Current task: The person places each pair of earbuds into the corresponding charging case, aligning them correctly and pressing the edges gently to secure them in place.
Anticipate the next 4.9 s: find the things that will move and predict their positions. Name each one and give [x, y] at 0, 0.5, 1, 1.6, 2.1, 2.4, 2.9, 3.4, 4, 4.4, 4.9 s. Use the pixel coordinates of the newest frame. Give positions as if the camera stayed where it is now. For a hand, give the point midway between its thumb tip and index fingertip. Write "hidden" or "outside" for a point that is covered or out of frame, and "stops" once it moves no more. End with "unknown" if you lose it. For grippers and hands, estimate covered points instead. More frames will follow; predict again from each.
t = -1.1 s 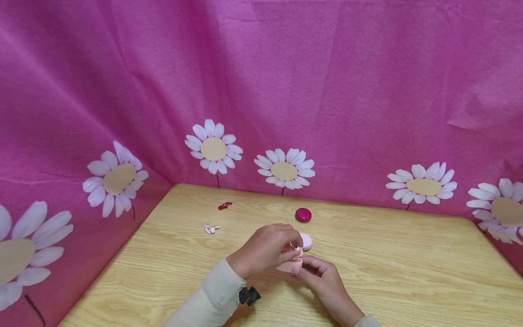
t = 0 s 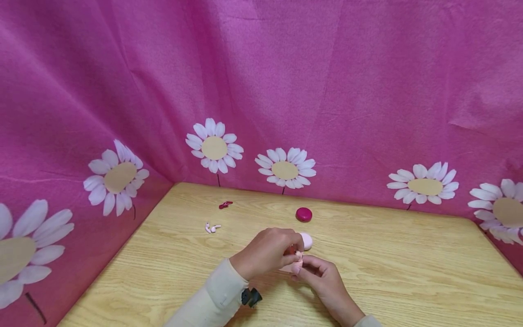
left hand: [302, 252] [301, 254] [299, 255] [301, 257] [300, 256] [301, 253] [287, 229] [289, 245] [294, 251] stops
right hand: [295, 260] [295, 261] [295, 261] [295, 261] [295, 260] [296, 259] [297, 258] [300, 257] [307, 260] [309, 255] [308, 254]

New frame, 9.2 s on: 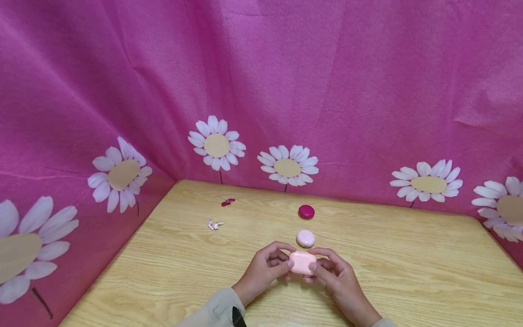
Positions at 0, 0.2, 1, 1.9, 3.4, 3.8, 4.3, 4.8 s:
peach-pink rectangular charging case: [302, 263] [302, 264] [303, 267] [305, 273] stops
left hand: [297, 253] [297, 253] [301, 264] [301, 270] stops
right hand: [310, 255] [309, 258] [308, 263] [309, 269] stops

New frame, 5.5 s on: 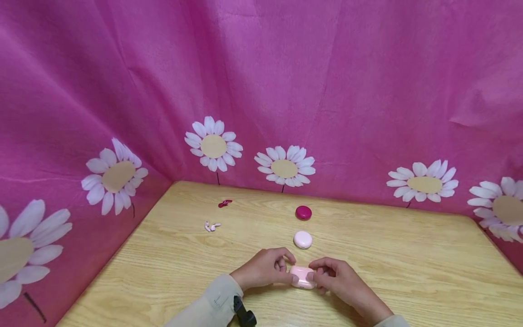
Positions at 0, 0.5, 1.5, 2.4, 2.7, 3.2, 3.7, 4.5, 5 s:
pale pink round charging case: [303, 240] [303, 240] [303, 240] [303, 240] [303, 240] [303, 240] [304, 240] [305, 234] [308, 224]
left hand: [298, 267] [297, 255] [300, 227] [299, 228] [297, 228] [298, 230] [299, 230] [300, 224] [304, 215]
right hand: [310, 266] [312, 258] [313, 231] [314, 231] [315, 232] [314, 234] [312, 234] [314, 228] [316, 220]

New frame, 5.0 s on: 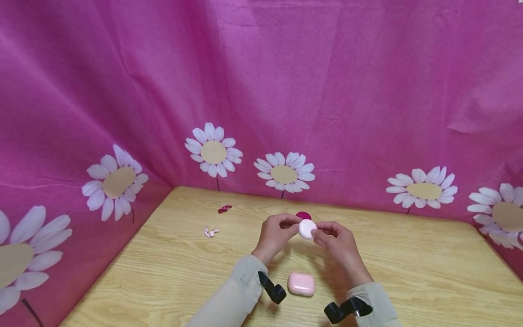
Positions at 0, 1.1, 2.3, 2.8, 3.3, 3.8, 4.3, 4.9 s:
pale pink round charging case: [307, 229] [311, 214] [314, 211] stops
left hand: [303, 220] [306, 208] [310, 205] stops
right hand: [315, 225] [316, 210] [323, 207] stops

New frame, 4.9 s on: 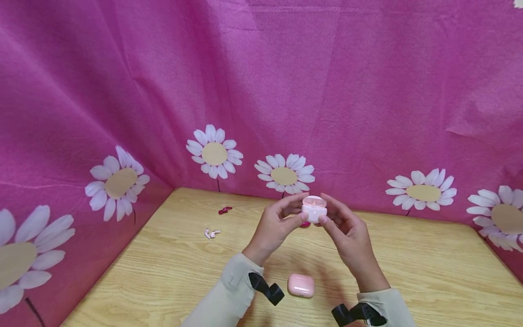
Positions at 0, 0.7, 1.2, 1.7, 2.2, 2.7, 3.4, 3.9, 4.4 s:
left hand: [309, 204] [310, 204] [309, 204] [308, 203] [309, 204] [309, 205] [306, 206] [265, 199] [241, 204]
right hand: [322, 205] [322, 205] [322, 204] [321, 208] [318, 213] stops

